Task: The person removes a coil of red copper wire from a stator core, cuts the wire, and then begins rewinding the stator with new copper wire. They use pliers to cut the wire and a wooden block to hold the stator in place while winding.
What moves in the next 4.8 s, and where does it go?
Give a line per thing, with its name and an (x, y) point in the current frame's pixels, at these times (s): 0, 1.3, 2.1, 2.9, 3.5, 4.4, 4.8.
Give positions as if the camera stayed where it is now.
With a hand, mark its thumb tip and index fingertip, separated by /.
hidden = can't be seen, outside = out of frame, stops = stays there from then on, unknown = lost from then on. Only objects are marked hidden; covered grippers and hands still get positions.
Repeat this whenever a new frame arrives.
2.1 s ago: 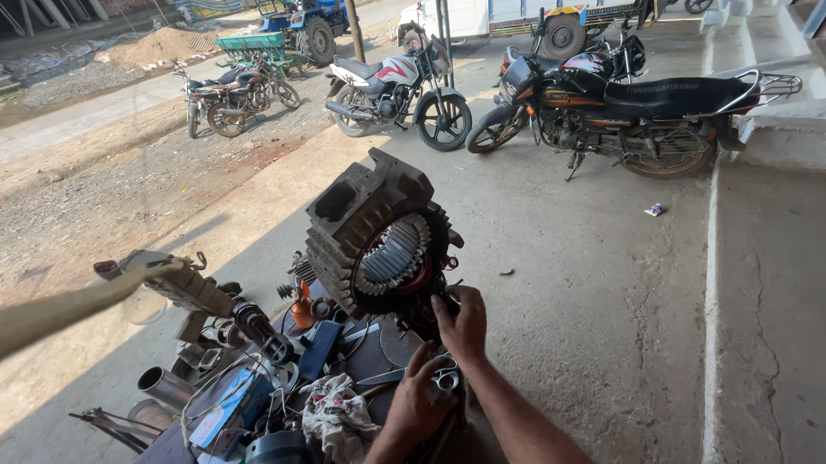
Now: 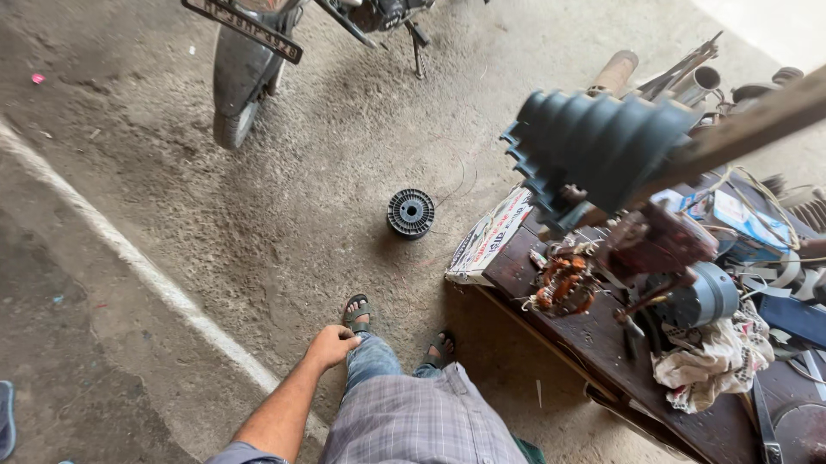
red copper wire: (458, 187) (458, 187) (415, 207) (390, 249) (449, 237) stops
left hand: (373, 335)/(365, 334) (426, 261)/(411, 265) (390, 185)/(410, 193) (270, 98)/(296, 109) (432, 236)/(450, 234) (445, 239)/(465, 239) (402, 206)/(410, 217)
right hand: (675, 412)/(690, 423) (516, 279)/(519, 272) (469, 232)/(475, 229) (517, 299)/(516, 293) (431, 242)/(444, 243) (483, 251)/(482, 249) (506, 251)/(499, 246)

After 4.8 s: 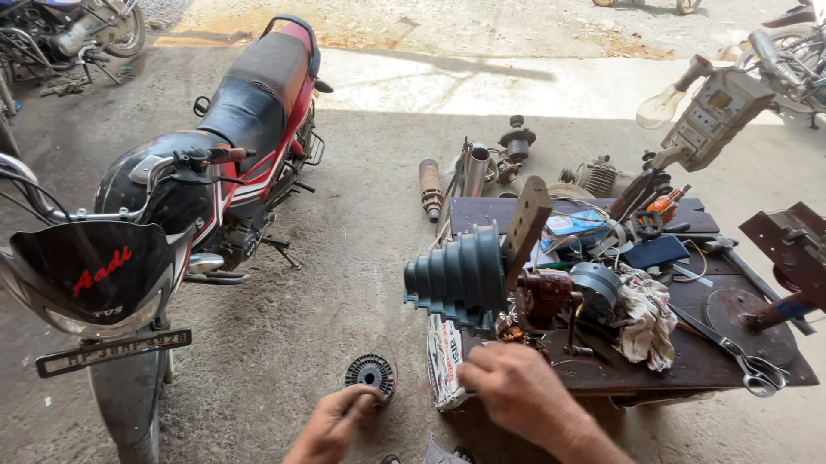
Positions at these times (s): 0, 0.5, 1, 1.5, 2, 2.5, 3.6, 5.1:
red copper wire: (423, 384) (428, 375) (434, 361) (465, 343) (472, 350) (472, 361) (496, 278) hidden
left hand: (372, 399)/(384, 402) (380, 385)/(383, 391) (380, 368)/(385, 373) (420, 355)/(427, 354) (442, 350)/(449, 353) (460, 374)/(460, 368) (518, 285)/(507, 267) (508, 302)/(488, 270)
right hand: (474, 377)/(467, 378) (488, 374)/(477, 367) (498, 351)/(489, 340) (512, 336)/(504, 319) (509, 355)/(506, 334) (498, 341)/(485, 343) (518, 265)/(511, 256) (538, 259)/(518, 246)

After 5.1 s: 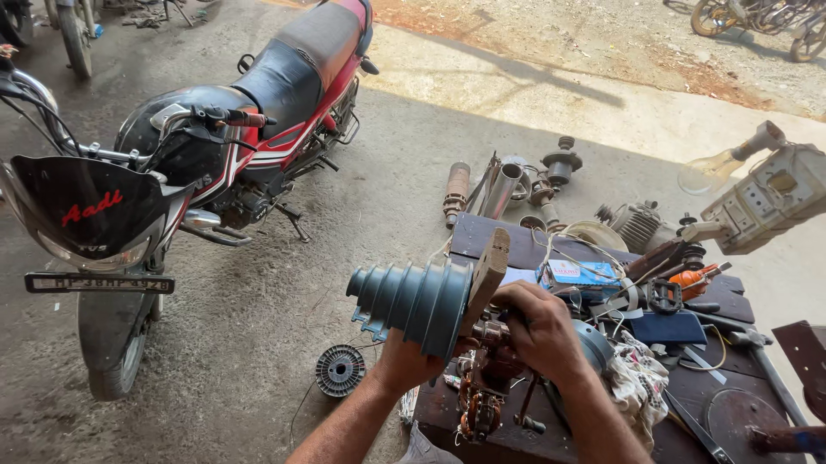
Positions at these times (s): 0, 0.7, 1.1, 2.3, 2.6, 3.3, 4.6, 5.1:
blue stepped winding former on a wooden block: (417, 304) (421, 307) (417, 307) (421, 307) (421, 306) (423, 305) (414, 304) (395, 299)
left hand: (465, 350)/(451, 311) (464, 344)/(458, 324) (468, 346)/(459, 316) (449, 344)/(457, 330) (471, 350)/(471, 326) (475, 352)/(470, 323) (461, 340)/(465, 317) (458, 340)/(452, 328)
right hand: (509, 313)/(491, 294) (504, 318)/(489, 300) (486, 334)/(479, 298) (487, 306)/(477, 306) (490, 313)/(477, 301) (490, 325)/(487, 294) (576, 327)/(573, 322) (563, 420)/(583, 412)

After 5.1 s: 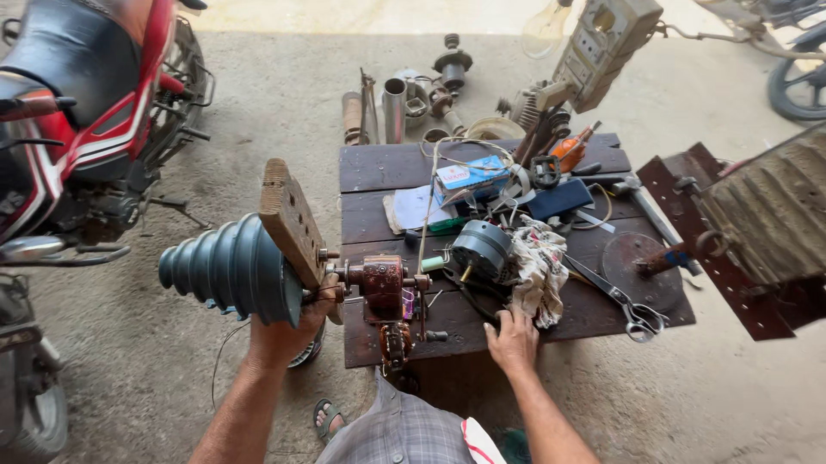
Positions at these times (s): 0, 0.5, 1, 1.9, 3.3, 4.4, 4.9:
blue stepped winding former on a wooden block: (239, 268) (245, 267) (255, 266) stops
dark-handled pliers: (487, 311) (466, 299) (471, 291) (383, 248) (387, 247) (380, 250) (378, 251)
left hand: (335, 284)/(327, 274) (337, 280)/(327, 278) (344, 278)/(335, 276) (331, 283)/(318, 255) (340, 282)/(334, 271) (334, 283)/(331, 282) (337, 286)/(332, 273)
right hand: (481, 316)/(497, 303) (459, 308)/(476, 302) (459, 317)/(460, 289) (424, 258)/(409, 235) (426, 257)/(415, 238) (424, 260)/(407, 240) (419, 277)/(406, 249)

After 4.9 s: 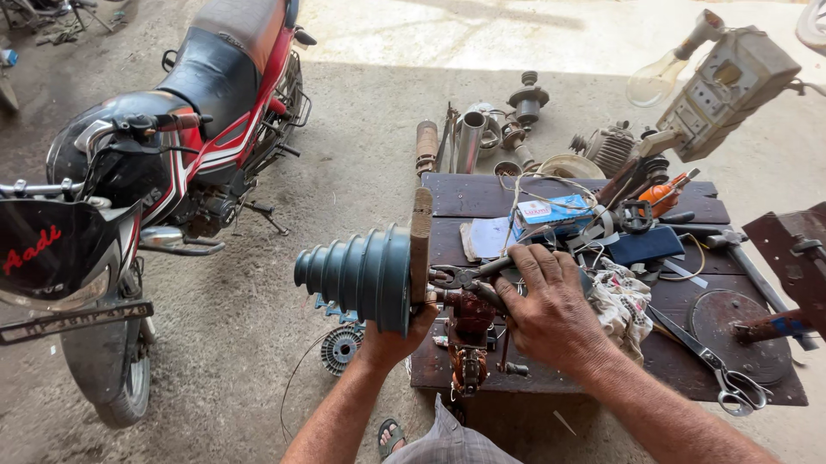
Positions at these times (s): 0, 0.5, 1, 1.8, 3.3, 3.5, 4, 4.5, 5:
red copper wire: hidden hidden hidden (154, 426) (50, 254) (66, 230) (16, 149) (242, 256) (278, 287)
blue stepped winding former on a wooden block: (361, 276) (361, 274) (358, 279) (382, 280) stops
dark-handled pliers: (472, 277) (473, 279) (561, 321) (536, 357) hidden hidden hidden hidden hidden
left hand: (427, 305)/(425, 292) (424, 304)/(419, 293) (431, 304)/(408, 291) (185, 382)/(246, 359) outside outside outside/(56, 158) (239, 171)/(226, 219) (322, 212)/(293, 233)
right hand: (511, 308)/(501, 279) (517, 313)/(501, 287) (549, 345)/(543, 330) (529, 385)/(544, 368) (246, 317)/(248, 311) (283, 346)/(291, 339) outside (255, 369)/(273, 361) (267, 353)/(283, 346)

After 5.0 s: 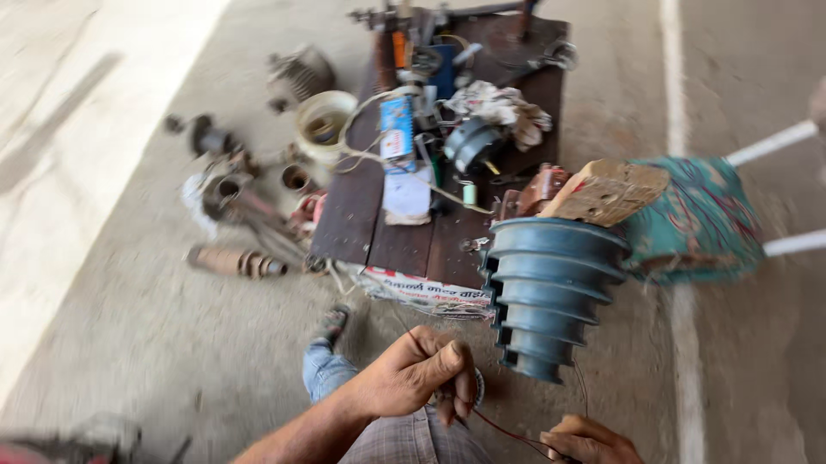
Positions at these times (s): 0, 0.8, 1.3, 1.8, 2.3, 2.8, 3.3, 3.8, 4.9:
red copper wire: (503, 430) (474, 337) (534, 340) (517, 332) (537, 332) (544, 325) (539, 326) (546, 327) (485, 329)
blue stepped winding former on a wooden block: (549, 290) (549, 290) (549, 290) (549, 290) (544, 279) (546, 272) (544, 271) (544, 274) (559, 293)
left hand: (454, 348)/(460, 398) (462, 285)/(480, 305) (494, 333)/(504, 351) (478, 332)/(496, 333) (510, 339)/(499, 345) (524, 312)/(537, 309) (498, 278)/(511, 280) (509, 294)/(528, 292) (522, 294)/(534, 294)
right hand: (550, 456)/(548, 432) (556, 396)/(558, 384) (570, 359)/(577, 350) (598, 358)/(611, 356) (568, 361)/(572, 350) (560, 366)/(565, 351) (565, 360)/(573, 344) (555, 357)/(562, 346) (449, 335)/(452, 327)

